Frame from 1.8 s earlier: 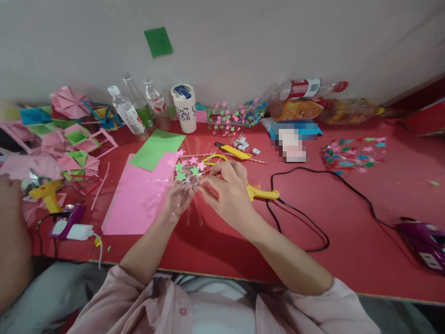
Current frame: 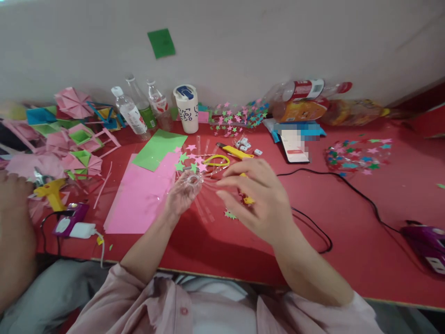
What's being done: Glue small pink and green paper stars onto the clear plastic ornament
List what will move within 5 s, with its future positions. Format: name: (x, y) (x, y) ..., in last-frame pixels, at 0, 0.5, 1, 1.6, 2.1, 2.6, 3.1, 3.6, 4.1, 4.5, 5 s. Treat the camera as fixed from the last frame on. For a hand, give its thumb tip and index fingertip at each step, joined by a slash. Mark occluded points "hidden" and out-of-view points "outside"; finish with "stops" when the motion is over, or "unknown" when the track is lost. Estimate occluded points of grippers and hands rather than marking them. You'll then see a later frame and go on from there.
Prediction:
right hand: (219, 189)/(214, 187) (224, 177)/(215, 174) (216, 180)/(212, 180) (218, 180)/(212, 177) (217, 181)/(210, 183) (217, 182)/(210, 182) (215, 184)/(213, 176) (215, 182)/(214, 186) (249, 167)/(244, 172) (219, 185)/(215, 185) (213, 188)/(210, 192)

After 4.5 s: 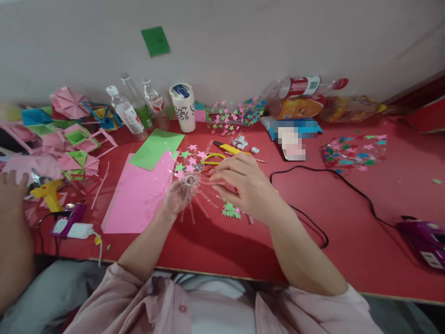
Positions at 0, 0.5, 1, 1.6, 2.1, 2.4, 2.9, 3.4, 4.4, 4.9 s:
right hand: (214, 182)/(211, 182) (208, 186)/(206, 189) (203, 190)/(201, 192) (202, 187)/(198, 189) (203, 189)/(196, 189) (203, 191)/(195, 192) (206, 187)/(201, 186) (198, 186)/(197, 190) (202, 189)/(201, 186) (212, 169)/(217, 152)

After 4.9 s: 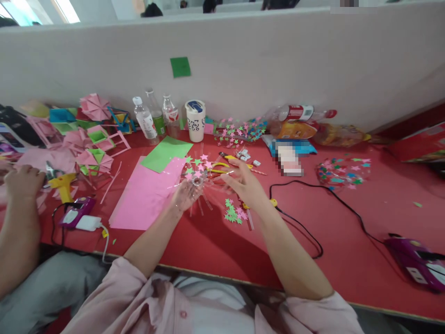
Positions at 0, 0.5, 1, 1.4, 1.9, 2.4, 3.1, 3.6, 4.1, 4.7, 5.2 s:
clear plastic ornament with paper stars: (197, 180) (200, 181) (199, 188) stops
yellow hot glue gun: (273, 202) (273, 202) (273, 202) (273, 202) (273, 202) (273, 202) (273, 202) (273, 202) (273, 202) (273, 202) (248, 200)
left hand: (192, 178)/(198, 175) (192, 180)/(200, 176) (177, 179)/(185, 185) (181, 182)/(181, 184) (183, 189)/(182, 187) (168, 182)/(170, 175) (170, 175)/(171, 171) (170, 180)/(173, 176) (189, 199)/(194, 196) (211, 217)/(213, 224) (217, 217)/(218, 225)
right hand: (221, 174)/(225, 161) (216, 174)/(215, 178) unknown

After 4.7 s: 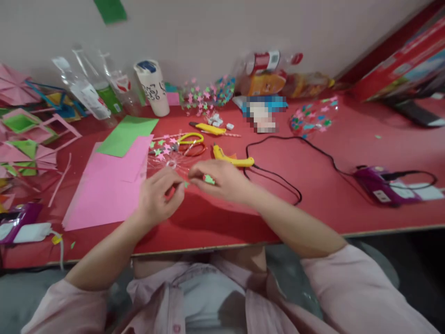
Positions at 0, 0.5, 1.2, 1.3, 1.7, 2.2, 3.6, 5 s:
yellow hot glue gun: (226, 159) (224, 162) (229, 176) (224, 179) (223, 179) (223, 180) (227, 168) (226, 155)
small green paper star: (185, 185) (191, 181) (178, 169) (176, 167) (179, 169) (178, 167) (183, 173) (185, 172)
left hand: (179, 183)/(182, 190) (186, 182)/(187, 189) (172, 171)/(172, 179) (172, 171)/(172, 178) (174, 172)/(176, 178) (174, 171)/(175, 178) (177, 176)/(181, 178) (174, 172)/(175, 178)
right hand: (193, 179)/(192, 180) (237, 163)/(230, 156) (213, 188)/(214, 185) (212, 189)/(213, 189) (209, 186)/(216, 189) (208, 187)/(212, 190) (212, 173)/(225, 173) (192, 170)/(190, 173)

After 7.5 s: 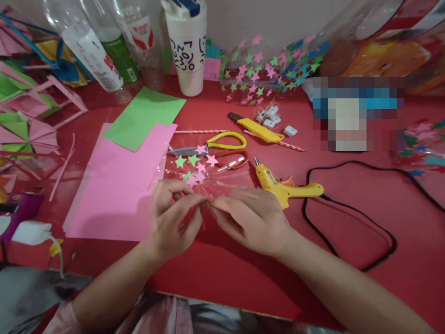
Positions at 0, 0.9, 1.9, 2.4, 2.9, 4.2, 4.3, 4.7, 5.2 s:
small green paper star: (209, 202) (205, 199) (204, 200) (204, 198) (203, 198) (198, 194) (198, 196) (196, 194) (195, 193)
left hand: (197, 200)/(206, 197) (197, 200)/(203, 201) (198, 201)/(202, 203) (199, 199)/(201, 202) (198, 199)/(200, 204) (185, 195)/(190, 192) (183, 195)/(188, 192) (181, 194)/(185, 190) (186, 194)/(186, 189)
right hand: (218, 202)/(215, 210) (213, 203)/(208, 203) (213, 203)/(206, 202) (212, 202)/(205, 201) (210, 203)/(206, 204) (207, 203)/(203, 191) (203, 204)/(201, 189) (200, 202)/(200, 191) (201, 198)/(197, 194)

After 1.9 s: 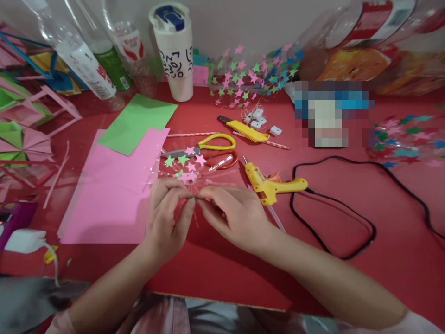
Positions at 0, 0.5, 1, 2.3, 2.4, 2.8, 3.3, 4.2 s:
small green paper star: (195, 197) (195, 195) (195, 195) (189, 191) stops
left hand: (190, 198)/(194, 201) (191, 196)/(193, 200) (190, 197)/(192, 201) (177, 193)/(181, 190) (175, 194)/(180, 190) (173, 192)/(177, 189) (178, 192)/(177, 187) (172, 192)/(174, 181)
right hand: (203, 199)/(197, 199) (203, 198)/(197, 199) (201, 199)/(198, 202) (198, 200)/(193, 188) (194, 201)/(192, 186) (192, 199)/(191, 189) (192, 195)/(189, 191) (201, 197)/(196, 188)

